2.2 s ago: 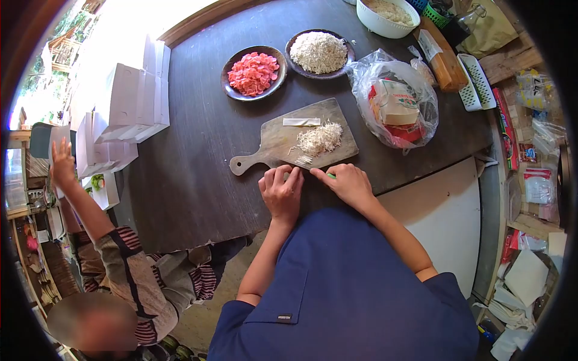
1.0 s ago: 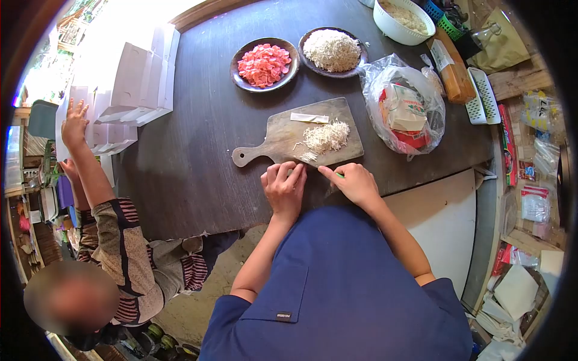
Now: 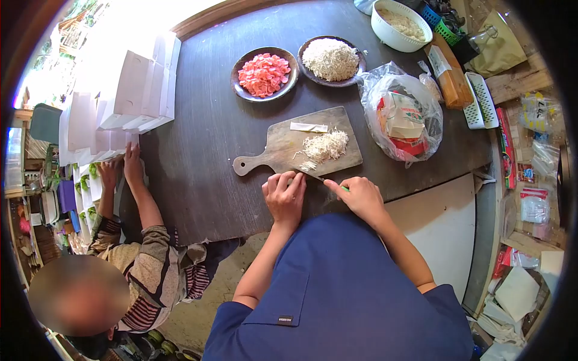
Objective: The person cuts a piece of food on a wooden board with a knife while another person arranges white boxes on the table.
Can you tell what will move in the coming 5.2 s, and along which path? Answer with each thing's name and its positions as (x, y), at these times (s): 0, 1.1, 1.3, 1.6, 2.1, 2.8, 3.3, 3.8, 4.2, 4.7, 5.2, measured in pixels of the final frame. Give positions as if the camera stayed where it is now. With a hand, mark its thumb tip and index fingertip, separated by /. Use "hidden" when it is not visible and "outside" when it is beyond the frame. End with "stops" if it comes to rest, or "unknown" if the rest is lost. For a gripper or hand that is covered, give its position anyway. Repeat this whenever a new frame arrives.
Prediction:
green-handled knife: (322, 180) (326, 181) (323, 181) (323, 179) (321, 178) (333, 170) (321, 159) (330, 184) (339, 181) (343, 165) (350, 159)
flat pale strip of cheese: (309, 127) (309, 127) (309, 127) (309, 127) (309, 127) (309, 127) (309, 127) (310, 128) (298, 128) (288, 124) (289, 138)
right hand: (325, 183)/(343, 197) (327, 183)/(346, 200) (325, 184)/(343, 200) (322, 180)/(340, 197) (320, 178)/(336, 196) (334, 174)/(343, 194) (332, 170)/(330, 192) (340, 191)/(344, 205) (347, 191)/(356, 197) (348, 173)/(358, 177) (356, 165)/(362, 176)

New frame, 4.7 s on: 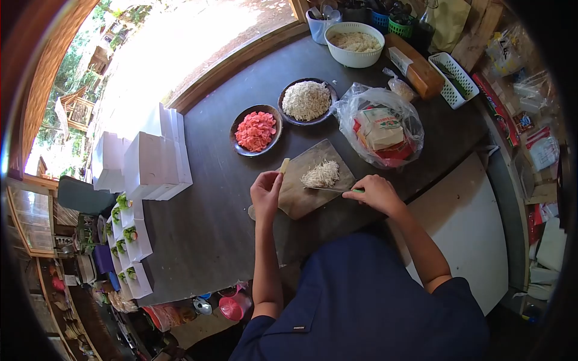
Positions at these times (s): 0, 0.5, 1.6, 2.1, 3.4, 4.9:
green-handled knife: (338, 190) (342, 182) (347, 180) (338, 198) (323, 198) (318, 194)
flat pale strip of cheese: (284, 168) (288, 180) (300, 173) (306, 196) stops
left hand: (281, 175)/(281, 174) (286, 184)/(288, 185) (298, 179)/(298, 180) (303, 203)/(300, 198) (315, 209)/(307, 192) (315, 207)/(306, 192)
right hand: (343, 195)/(356, 196) (347, 186)/(358, 194) (352, 184)/(357, 184) (349, 207)/(343, 190) (343, 217)/(326, 200) (340, 213)/(322, 197)

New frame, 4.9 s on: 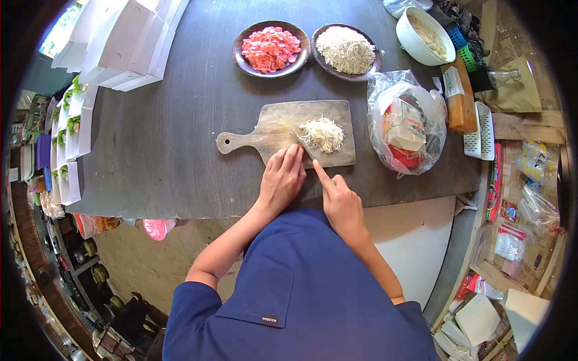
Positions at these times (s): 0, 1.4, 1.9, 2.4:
green-handled knife: (312, 157) (318, 162) (316, 163) (319, 169)
right hand: (326, 189)/(316, 163) (332, 188)/(324, 166) (330, 192)/(323, 168) (334, 197)/(326, 174)

